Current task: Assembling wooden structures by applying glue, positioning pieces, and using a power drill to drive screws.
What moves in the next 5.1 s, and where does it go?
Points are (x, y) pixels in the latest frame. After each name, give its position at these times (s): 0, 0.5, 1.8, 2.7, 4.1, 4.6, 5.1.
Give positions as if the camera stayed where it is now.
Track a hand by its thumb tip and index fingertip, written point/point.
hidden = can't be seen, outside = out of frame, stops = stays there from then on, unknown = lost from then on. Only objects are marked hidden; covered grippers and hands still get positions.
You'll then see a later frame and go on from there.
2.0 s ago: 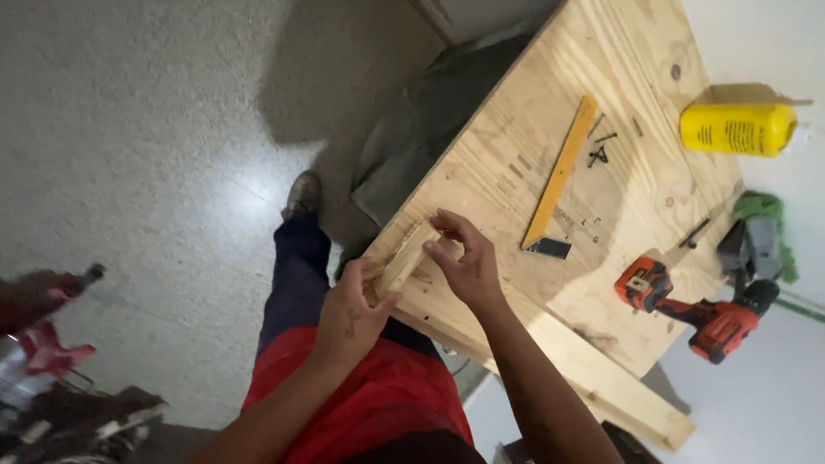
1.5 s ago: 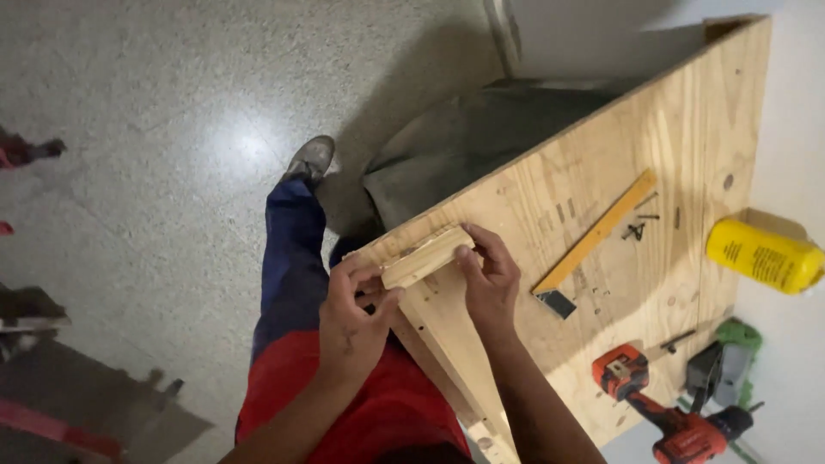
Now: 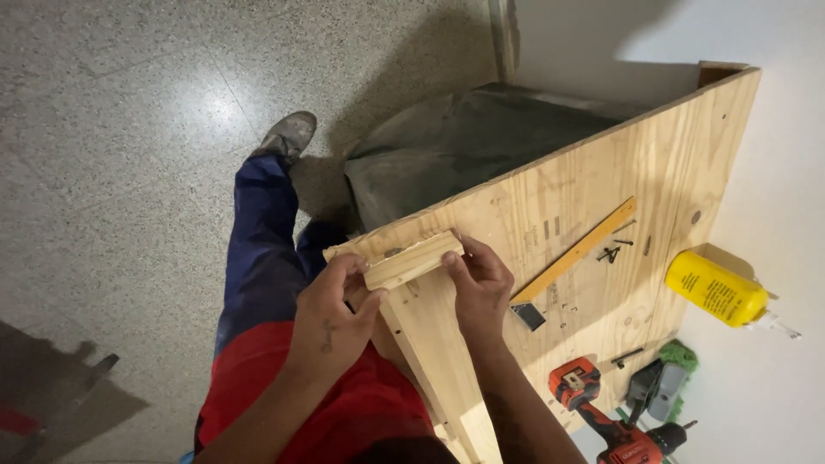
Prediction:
small wooden block: (414, 260) (413, 263) (410, 266) (426, 255) (428, 255) (424, 253) (432, 264)
black screw: hidden hidden hidden hidden (605, 256) (532, 271) (412, 294)
left hand: (385, 292)/(366, 266) (384, 293)/(341, 239) (389, 300)/(369, 266) (425, 268)/(407, 230) (413, 282)/(415, 247) (410, 273)/(412, 238) (420, 281)/(422, 238)
right hand: (445, 253)/(456, 233) (445, 254)/(458, 234) (447, 255)/(453, 233) (443, 255)/(457, 238) (606, 267)/(615, 259) (486, 326)/(501, 313) (414, 302)/(417, 301)

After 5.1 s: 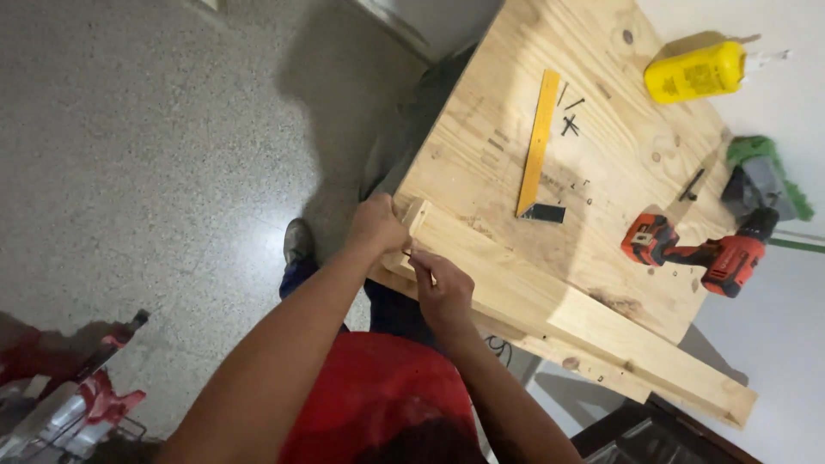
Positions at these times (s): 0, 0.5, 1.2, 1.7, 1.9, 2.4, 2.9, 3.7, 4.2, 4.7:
orange and black cordless drill: (723, 258) (723, 258) (723, 258) (738, 273) (631, 327) (468, 343) (460, 338) (459, 312) stops
left hand: (408, 242)/(395, 216) (405, 236)/(397, 218) (418, 249)/(405, 226) (414, 252)/(398, 231) (410, 251)/(399, 230) (400, 248)/(386, 230) (393, 245)/(388, 236) (388, 237)/(391, 221) (384, 237)/(387, 233) (395, 245)/(390, 232)
right hand: (410, 257)/(411, 254) (398, 262)/(406, 255) (668, 242)/(701, 254) (706, 253)/(721, 244) (583, 313)/(587, 341) (443, 366)/(454, 374) (442, 362)/(446, 362) (451, 342)/(454, 345) (450, 349)/(450, 348) (441, 344)/(441, 344)

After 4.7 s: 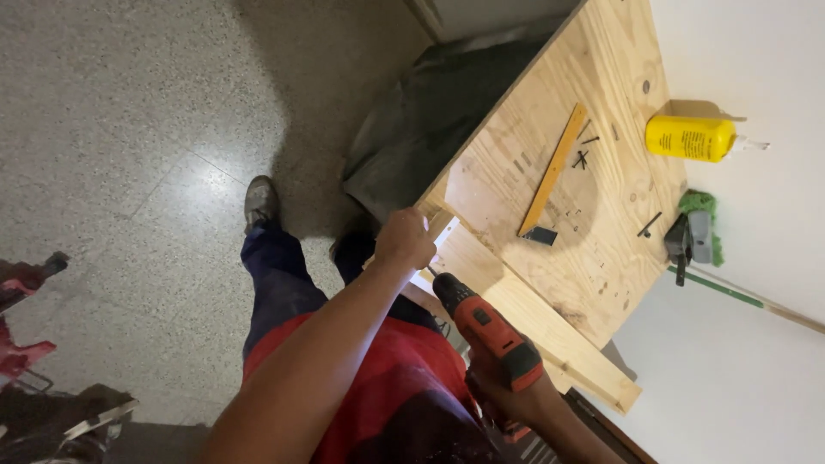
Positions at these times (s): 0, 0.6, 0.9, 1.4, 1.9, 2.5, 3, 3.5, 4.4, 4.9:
left hand: (431, 256)/(426, 240) (431, 253)/(422, 241) (425, 239)/(422, 240) (424, 249)/(421, 240) (432, 257)/(423, 247) (427, 243)/(422, 245) (420, 241)/(422, 245) (428, 243)/(420, 249) (419, 243)/(424, 245) (438, 260)/(425, 246)
right hand: (479, 365)/(480, 366) (473, 354)/(464, 335) (475, 364)/(479, 364) (470, 354)/(468, 345) (473, 346)/(468, 323) (472, 351)/(476, 354) (473, 348)/(476, 352) (476, 345)/(475, 347) (475, 352)/(483, 355) (502, 360)/(502, 335)

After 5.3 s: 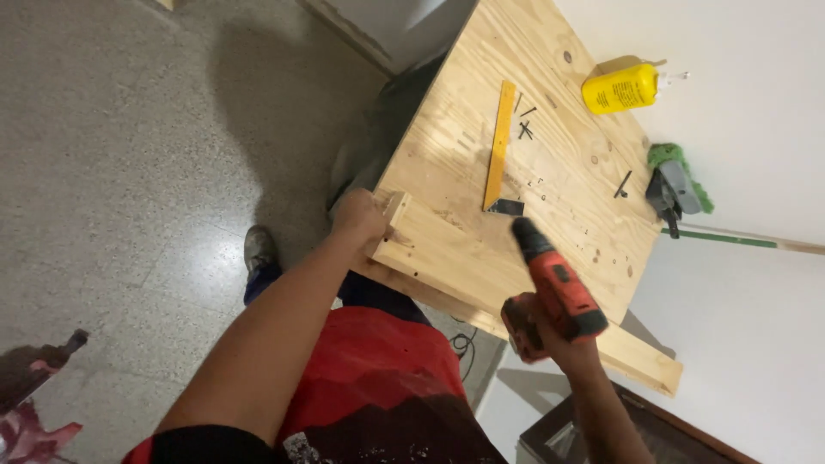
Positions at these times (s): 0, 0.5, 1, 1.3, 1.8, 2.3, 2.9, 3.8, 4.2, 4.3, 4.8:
orange and black cordless drill: (557, 294) (632, 249) (633, 236) (627, 244) (623, 242) (623, 242) (623, 242) (623, 242) (623, 242) (623, 242) (622, 235)
left hand: (391, 235)/(375, 217) (393, 236)/(378, 222) (392, 216)/(361, 205) (401, 215)/(359, 205) (424, 208)/(385, 182) (422, 208)/(396, 185) (406, 210)/(388, 189) (409, 216)/(393, 195) stops
right hand: (535, 302)/(542, 305) (609, 236)/(603, 248) (615, 221)/(609, 229) (605, 228)/(602, 232) (541, 242)/(544, 238) (530, 137)/(531, 124) (491, 179)/(487, 176) (411, 204)/(410, 200) (412, 218)/(424, 198) (471, 222)/(476, 211) (604, 217)/(601, 227)

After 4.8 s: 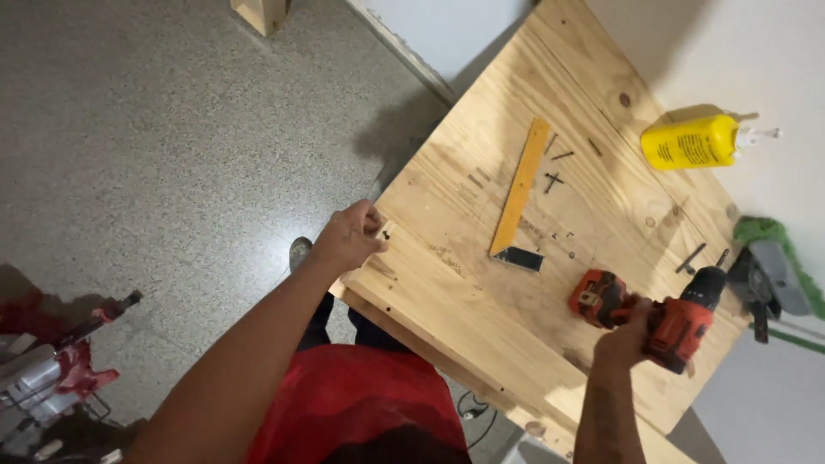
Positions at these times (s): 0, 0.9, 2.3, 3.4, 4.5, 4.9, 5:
orange and black cordless drill: (668, 324) (439, 292) (413, 269) (429, 273) (412, 268) (407, 253) (407, 256)
right hand: (644, 296)/(638, 307) (413, 315)/(420, 355) (396, 298)/(399, 315) (418, 307)/(416, 301) (415, 302)/(410, 292) (412, 286)/(415, 281) (417, 288)/(416, 283)

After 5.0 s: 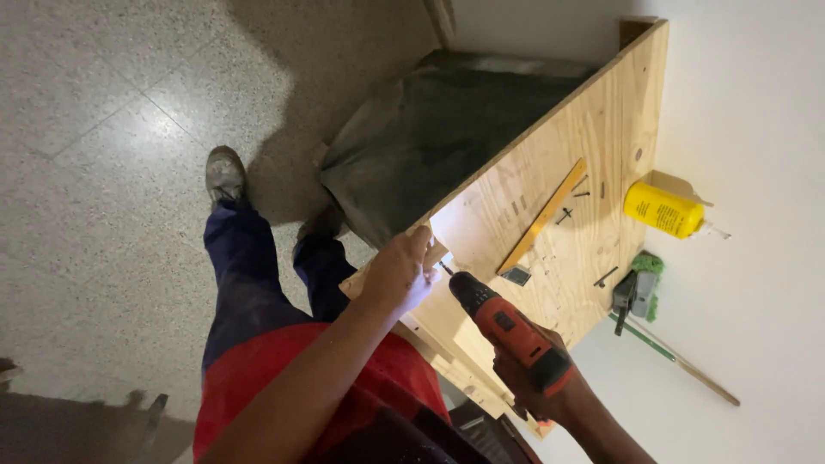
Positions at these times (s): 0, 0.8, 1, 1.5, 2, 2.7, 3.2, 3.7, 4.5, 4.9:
small wooden block: (434, 258) (434, 254) (434, 255) (432, 260) (441, 257) (416, 272) stops
orange and black cordless drill: (513, 338) (516, 339) (522, 336) (521, 335) (558, 356) (628, 340) (614, 348) (592, 332) stops
left hand: (432, 274)/(428, 250) (442, 275)/(432, 254) (443, 282)/(435, 256) (443, 284)/(435, 260) (455, 297)/(442, 274) (251, 400)/(218, 391) (382, 449)/(379, 407) (227, 398)/(217, 373) (133, 427)/(107, 395) (164, 408)/(144, 377)
right hand: (503, 357)/(510, 358) (507, 358)/(510, 357) (512, 361)/(507, 353) (515, 364)/(518, 346) (550, 387)/(554, 372) (626, 327)/(629, 334) (588, 335)/(608, 344) (388, 351)/(401, 328) (375, 322)/(382, 310) (372, 313)/(382, 303)

